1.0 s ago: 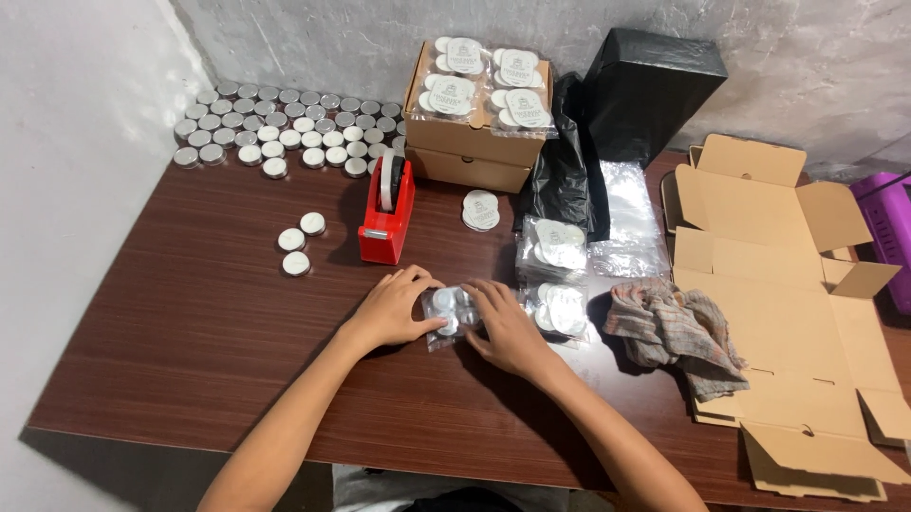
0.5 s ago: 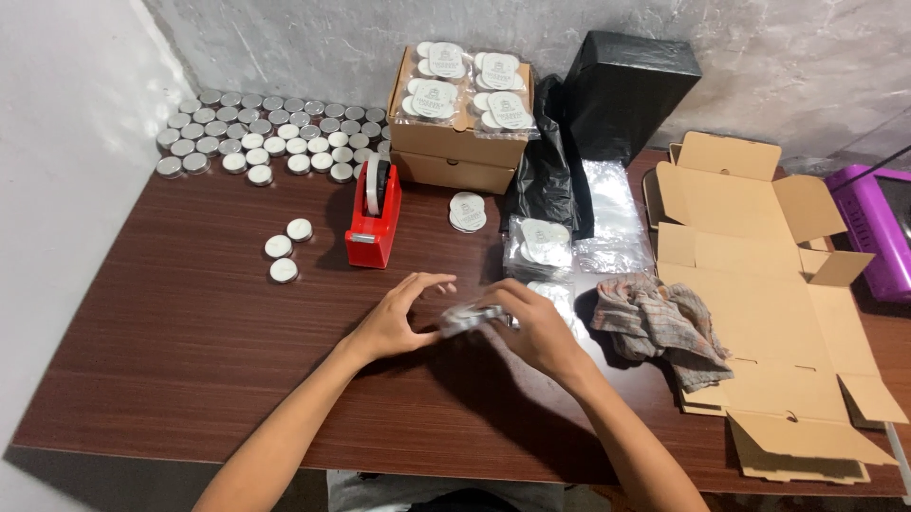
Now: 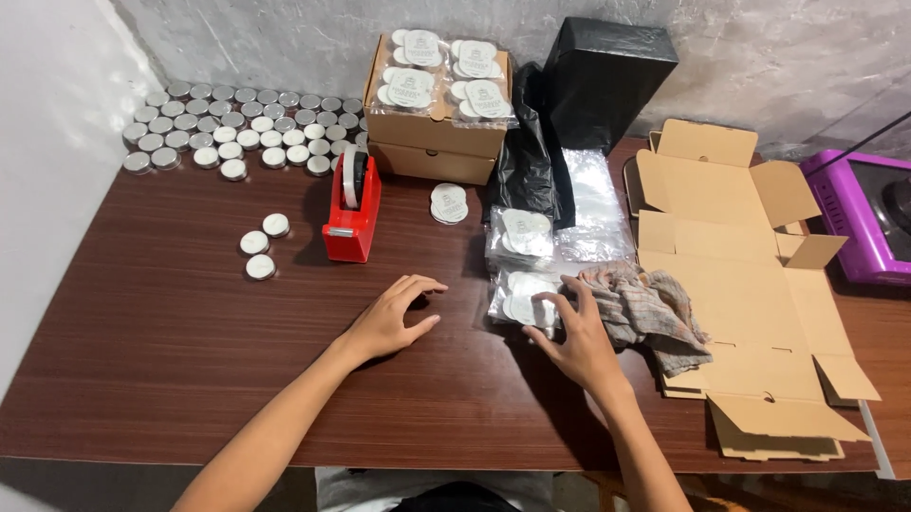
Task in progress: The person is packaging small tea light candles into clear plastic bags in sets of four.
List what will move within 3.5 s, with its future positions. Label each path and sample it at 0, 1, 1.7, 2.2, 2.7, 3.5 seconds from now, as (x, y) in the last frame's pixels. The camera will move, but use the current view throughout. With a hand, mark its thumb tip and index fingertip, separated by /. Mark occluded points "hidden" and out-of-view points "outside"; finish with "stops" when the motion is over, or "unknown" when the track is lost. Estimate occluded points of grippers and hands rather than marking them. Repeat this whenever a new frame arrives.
empty clear plastic bag: hidden hidden (586, 218) (593, 215) (596, 204) (632, 183)
left hand: (437, 322)/(443, 292) (436, 324)/(444, 298) (434, 319)/(442, 298) (435, 321)/(441, 301) (464, 329)/(469, 300) (451, 302)/(453, 277)
right hand: (527, 330)/(538, 298) (527, 321)/(532, 283) (600, 221)/(620, 225) (617, 209)/(624, 207) (604, 211)/(626, 201) (676, 182)/(672, 191)

